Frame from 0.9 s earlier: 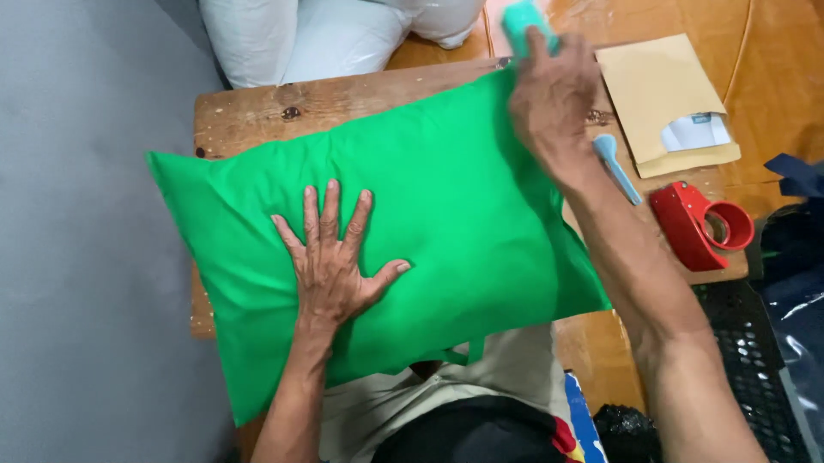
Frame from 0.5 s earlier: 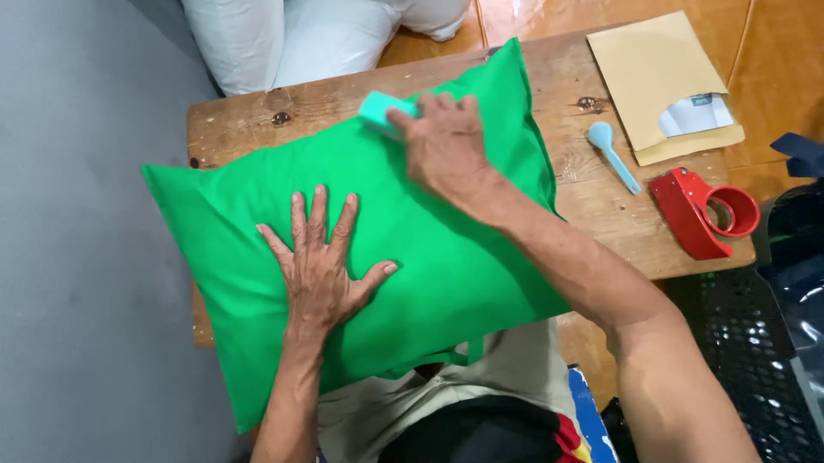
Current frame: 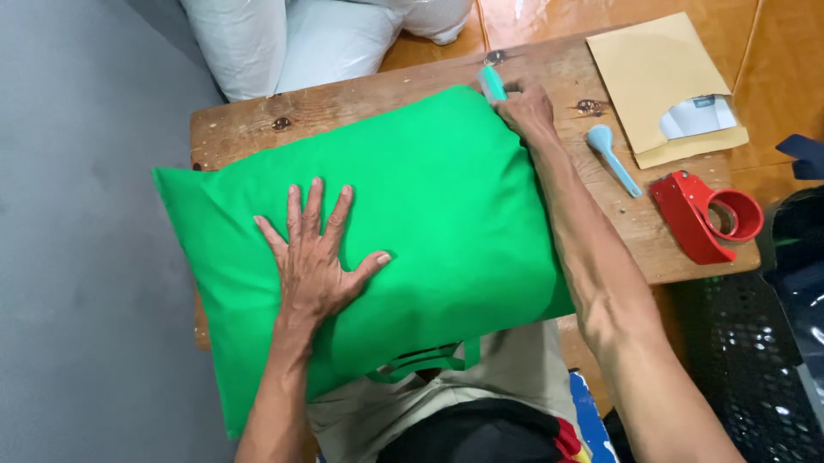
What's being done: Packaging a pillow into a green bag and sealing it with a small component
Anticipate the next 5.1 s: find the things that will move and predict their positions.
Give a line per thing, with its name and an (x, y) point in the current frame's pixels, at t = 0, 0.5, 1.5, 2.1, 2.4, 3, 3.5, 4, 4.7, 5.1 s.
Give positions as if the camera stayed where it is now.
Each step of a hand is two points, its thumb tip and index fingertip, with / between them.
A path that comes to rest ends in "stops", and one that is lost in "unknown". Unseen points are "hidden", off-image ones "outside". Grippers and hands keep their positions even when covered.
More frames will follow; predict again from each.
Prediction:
teal scrub brush: (493, 86) (319, 176) (473, 83) (382, 107) (431, 129) (512, 81) (491, 134) (480, 124) (523, 161) (352, 232)
left hand: (387, 258)/(349, 190) (342, 232)/(303, 176) (351, 228)/(304, 164) (348, 223)/(304, 162) (347, 223)/(299, 163) (349, 220)/(302, 160) (348, 217)/(301, 158) (353, 236)/(305, 168) (364, 280)/(312, 189) (362, 271)/(307, 187)
right hand: (489, 102)/(500, 92) (339, 210)/(317, 181) (485, 100)/(478, 80) (400, 152)/(386, 96) (443, 163)/(435, 131) (504, 118)/(519, 69) (490, 160)/(496, 128) (475, 163)/(485, 114) (524, 180)/(530, 161) (355, 264)/(349, 228)

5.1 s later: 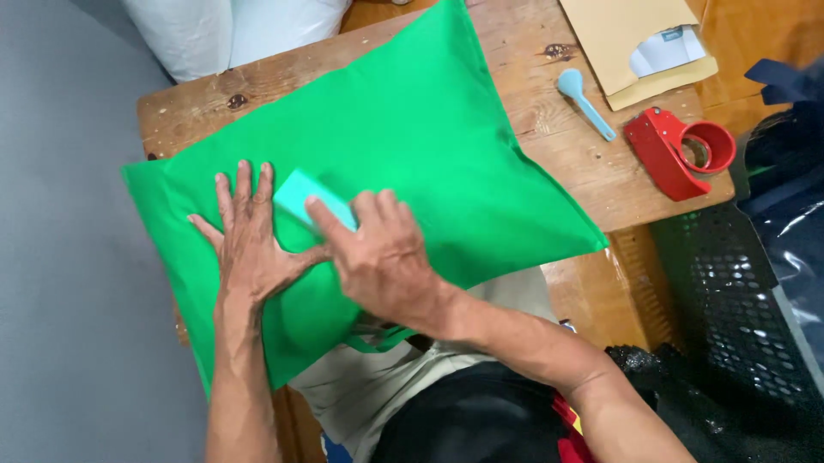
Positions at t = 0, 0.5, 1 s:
teal scrub brush: (315, 206) (486, 124) (501, 124)
left hand: (335, 248)/(267, 165) (341, 250)/(268, 163) (311, 272)/(222, 214)
right hand: (324, 239)/(312, 201) (489, 144)/(498, 118) (507, 141)/(504, 120)

